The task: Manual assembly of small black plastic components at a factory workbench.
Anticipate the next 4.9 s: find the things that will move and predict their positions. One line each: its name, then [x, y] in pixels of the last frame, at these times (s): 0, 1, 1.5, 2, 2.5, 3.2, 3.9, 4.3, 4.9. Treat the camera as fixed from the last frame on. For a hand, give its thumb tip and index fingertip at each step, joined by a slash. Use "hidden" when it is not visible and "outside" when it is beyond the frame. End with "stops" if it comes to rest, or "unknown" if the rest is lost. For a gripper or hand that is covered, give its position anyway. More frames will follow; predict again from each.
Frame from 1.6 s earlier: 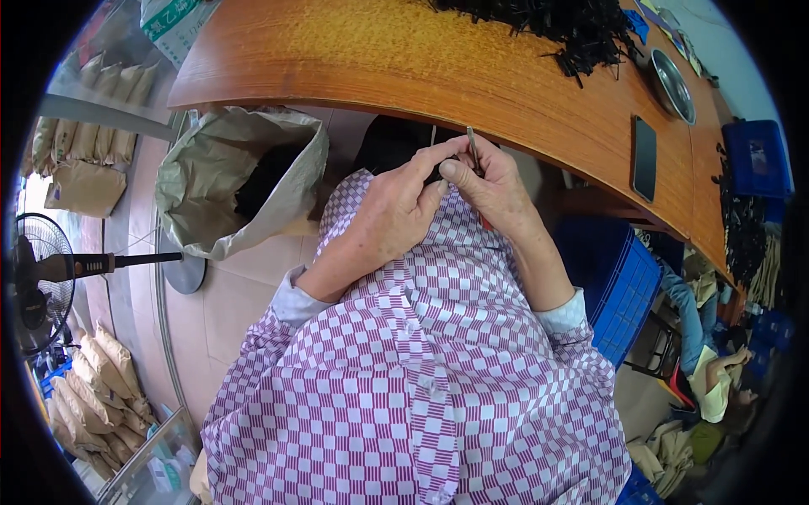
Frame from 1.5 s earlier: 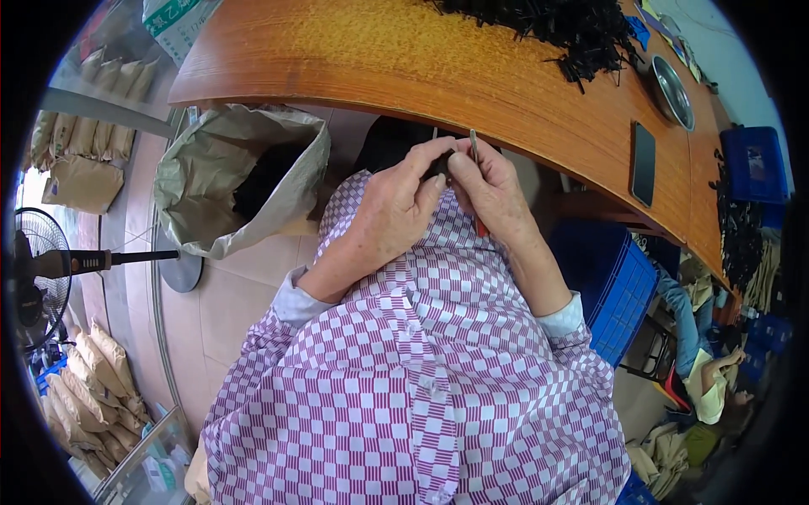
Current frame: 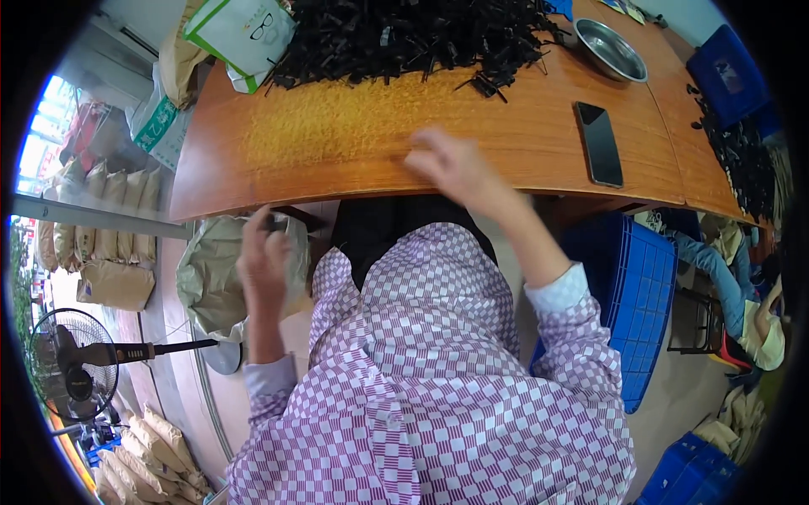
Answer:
small red-handled trimming knife: hidden hidden [408, 260] [387, 250] [388, 242] [411, 232] [414, 243] [408, 259] [460, 162]
small black plastic part: hidden [366, 240] [376, 256] [367, 241] [376, 239] [360, 233] [378, 228] [385, 212] [308, 219]
left hand: [277, 239]/[269, 213] [337, 228]/[382, 209] [356, 261]/[384, 228] [382, 253]/[366, 226] [378, 245]/[373, 224] [346, 233]/[357, 204] [379, 240]/[380, 206] [381, 230]/[381, 193] [297, 229]/[295, 203]
right hand: [411, 157]/[414, 133] [390, 234]/[365, 223] [392, 255]/[371, 231] [384, 247]/[382, 247] [388, 245]/[386, 246] [382, 231]/[382, 227] [385, 226]/[381, 221] [395, 219]/[375, 223] [414, 176]/[416, 154]

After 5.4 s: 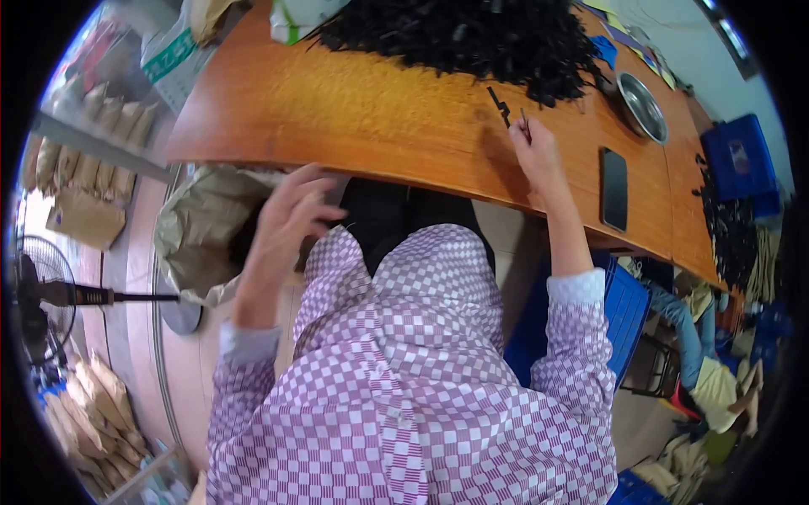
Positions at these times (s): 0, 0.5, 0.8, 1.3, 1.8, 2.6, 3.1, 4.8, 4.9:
small red-handled trimming knife: [527, 131] [501, 162] [480, 186] [433, 241] [428, 213] [448, 227] [419, 226] hidden hidden
small black plastic part: [502, 109] [394, 185] [402, 191] [422, 203] [423, 203] [413, 221] [400, 213] hidden hidden
left hand: [318, 194]/[317, 167] [382, 188]/[395, 172] [400, 205]/[404, 176] [408, 217]/[420, 186] [409, 210]/[421, 181] [410, 234]/[416, 194] [403, 227]/[404, 197] [387, 165]/[413, 167] [386, 168]/[414, 172]
right hand: [512, 128]/[516, 126] [406, 219]/[410, 214] [426, 219]/[423, 206] [430, 211]/[411, 193] [430, 209]/[411, 193] [426, 210]/[422, 216] [421, 225]/[413, 238] [447, 175]/[437, 155] [444, 180]/[432, 160]

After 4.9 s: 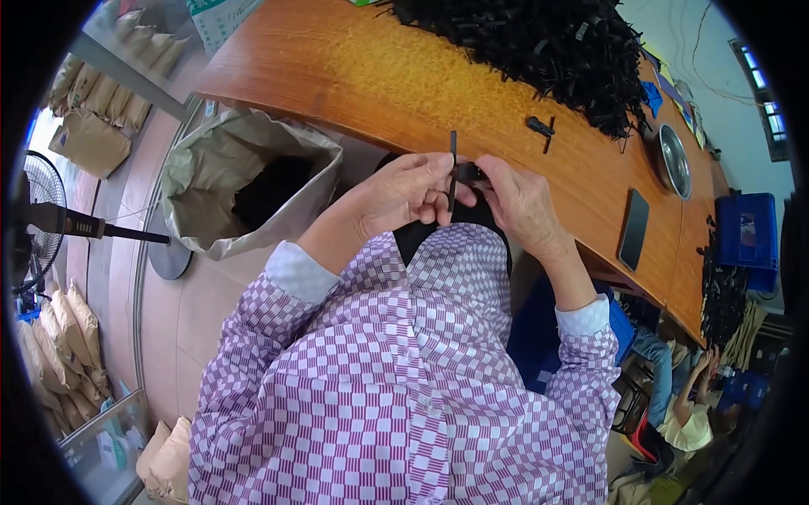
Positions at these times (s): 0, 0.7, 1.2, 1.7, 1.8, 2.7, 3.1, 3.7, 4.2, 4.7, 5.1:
small red-handled trimming knife: hidden [483, 215] [474, 218] [461, 207] [467, 202] [486, 236] [469, 222] [450, 207] [499, 159] [534, 124] [513, 207]
small black plastic part: [465, 172] [461, 201] [468, 203] [456, 196] [455, 188] [454, 220] [453, 207] [439, 199] [305, 156] hidden hidden
small black plastic part: [540, 128] [540, 128] [540, 128] [540, 128] [540, 128] [540, 128] [540, 128] [540, 128] [540, 128] [520, 138] [499, 189]
left hand: [443, 157]/[466, 166] [454, 214]/[462, 186] [459, 221]/[473, 187] [450, 206]/[466, 177] [452, 203]/[461, 172] [450, 235]/[466, 203] [450, 224]/[461, 197] [436, 212]/[445, 190] [310, 170]/[305, 148] [434, 188]/[428, 124] [490, 213]/[499, 174]
right hand: [491, 182]/[487, 160] [478, 219]/[470, 192] [481, 218]/[461, 194] [464, 208]/[448, 188] [466, 206]/[452, 186] [465, 217]/[461, 223] [475, 224]/[460, 237] [452, 211]/[443, 223] [508, 135]/[520, 129] [516, 125]/[523, 128] [514, 172]/[495, 180]

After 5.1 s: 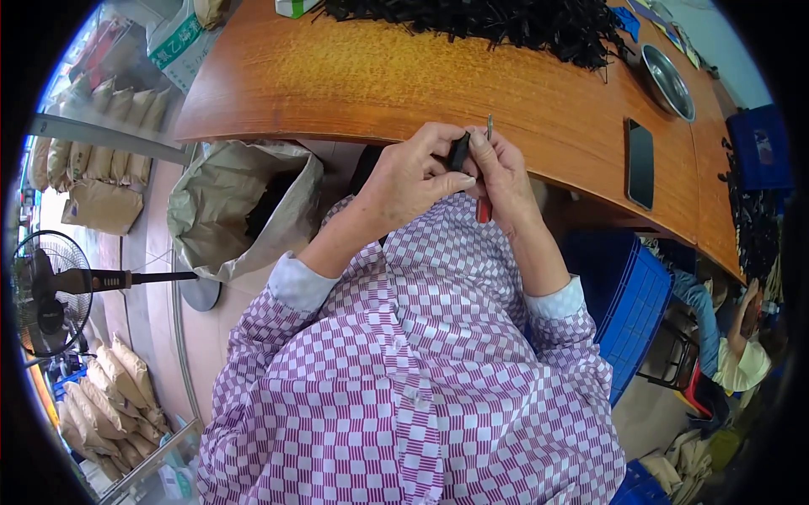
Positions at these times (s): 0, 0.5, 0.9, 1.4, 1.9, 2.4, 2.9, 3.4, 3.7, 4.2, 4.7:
small red-handled trimming knife: [487, 167] [477, 210] [435, 176] [428, 176] [449, 167] [464, 187] [453, 208] [425, 193] [415, 182] [448, 137] [477, 98]
small black plastic part: [459, 151] [446, 163] [418, 161] [415, 164] [410, 149] [434, 190] [408, 185] [402, 186] [399, 177] hidden hidden
left hand: [461, 178]/[462, 136] [441, 177]/[439, 153] [417, 174]/[423, 143] [416, 179]/[422, 148] [414, 165]/[414, 133] [428, 196]/[442, 157] [422, 201]/[425, 168] [417, 199]/[413, 177] [406, 190]/[400, 166] [274, 177]/[266, 160] [400, 155]/[379, 106]
right hand: [476, 130]/[461, 144] [472, 162]/[449, 152] [436, 174]/[420, 151] [427, 174]/[415, 150] [441, 172]/[429, 158] [445, 174]/[442, 173] [431, 186]/[429, 197] [424, 196]/[421, 202] [413, 187]/[408, 192] [475, 53]/[485, 35] [452, 99]/[451, 98]

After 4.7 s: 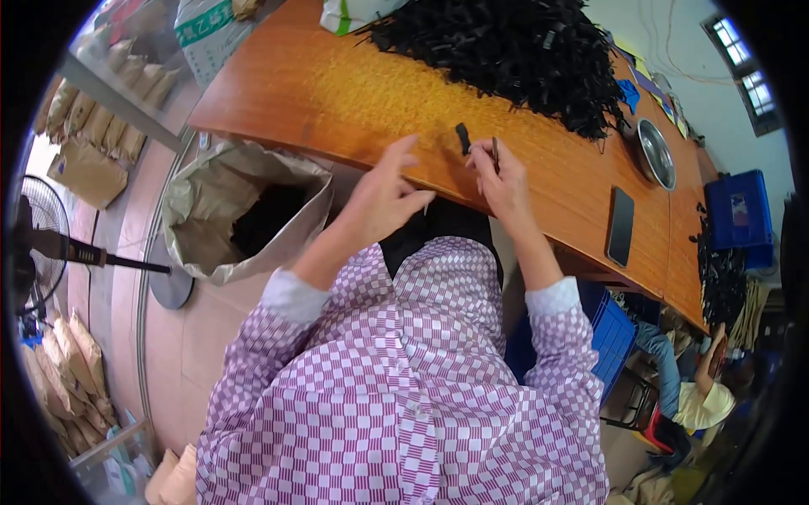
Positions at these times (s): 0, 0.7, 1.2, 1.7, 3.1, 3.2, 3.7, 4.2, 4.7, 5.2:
small red-handled trimming knife: [496, 155] [458, 208] [449, 219] [461, 208] [468, 253] [466, 254] [425, 199] [481, 176] [522, 161] [514, 203]
small black plastic part: [464, 138] [435, 199] [436, 211] [422, 185] [462, 202] [460, 204] [414, 197] hidden hidden hidden
small black plastic part: hidden hidden hidden hidden hidden hidden hidden [544, 46] [488, 117] [469, 166]
left hand: [420, 195]/[409, 145] [446, 217]/[444, 187] [434, 223]/[441, 201] [429, 200]/[431, 177] [452, 214]/[467, 186] [451, 214]/[467, 187] [402, 201]/[415, 177] [263, 217]/[259, 198] [332, 182]/[333, 163] [458, 156]/[472, 152]
right hand: [474, 152]/[472, 150] [467, 208]/[449, 213] [453, 222]/[442, 227] [454, 210]/[442, 209] [475, 214]/[450, 203] [473, 215]/[449, 205] [437, 187]/[420, 178] [524, 60]/[527, 60] [509, 134]/[512, 130] [491, 192]/[492, 184]

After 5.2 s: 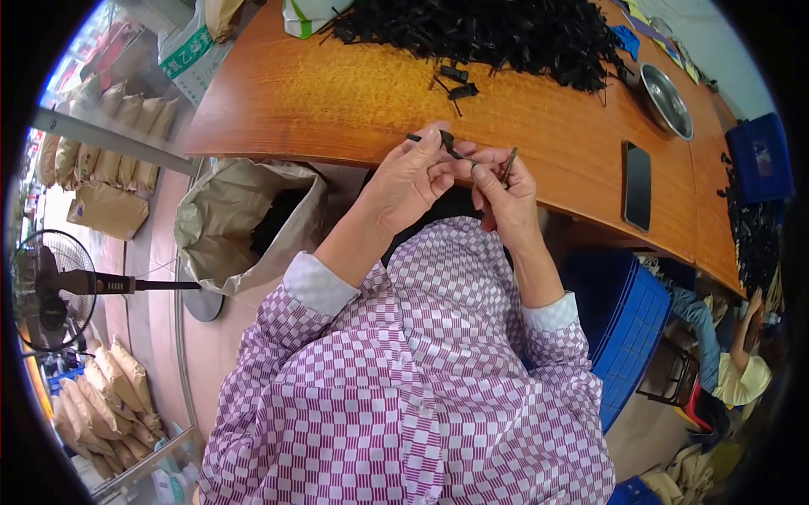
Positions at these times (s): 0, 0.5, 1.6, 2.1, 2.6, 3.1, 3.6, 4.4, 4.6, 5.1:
small red-handled trimming knife: [504, 174] [500, 209] [433, 224] [449, 224] [473, 211] [461, 223] [418, 207] hidden hidden hidden
small black plastic part: [447, 143] [463, 159] [417, 184] [418, 170] [438, 198] [425, 206] [405, 200] [248, 203] hidden hidden
small black plastic part: [463, 92] [463, 92] [463, 92] [463, 92] [463, 92] [463, 92] [463, 92] [466, 93] [448, 112] [391, 216]
left hand: [430, 134]/[450, 126] [467, 171]/[458, 135] [410, 196]/[418, 162] [413, 190]/[414, 156] [427, 200]/[435, 171] [423, 225]/[433, 188] [409, 214]/[407, 189] [251, 205]/[245, 187] [323, 174]/[320, 152] [373, 201]/[413, 181]
right hand: [476, 166]/[477, 158] [471, 198]/[471, 188] [422, 195]/[409, 177] [434, 191]/[419, 182] [456, 188]/[447, 184] [435, 203]/[437, 214] [417, 209]/[417, 221] [481, 99]/[476, 81] [464, 118]/[454, 97] [424, 208]/[394, 194]

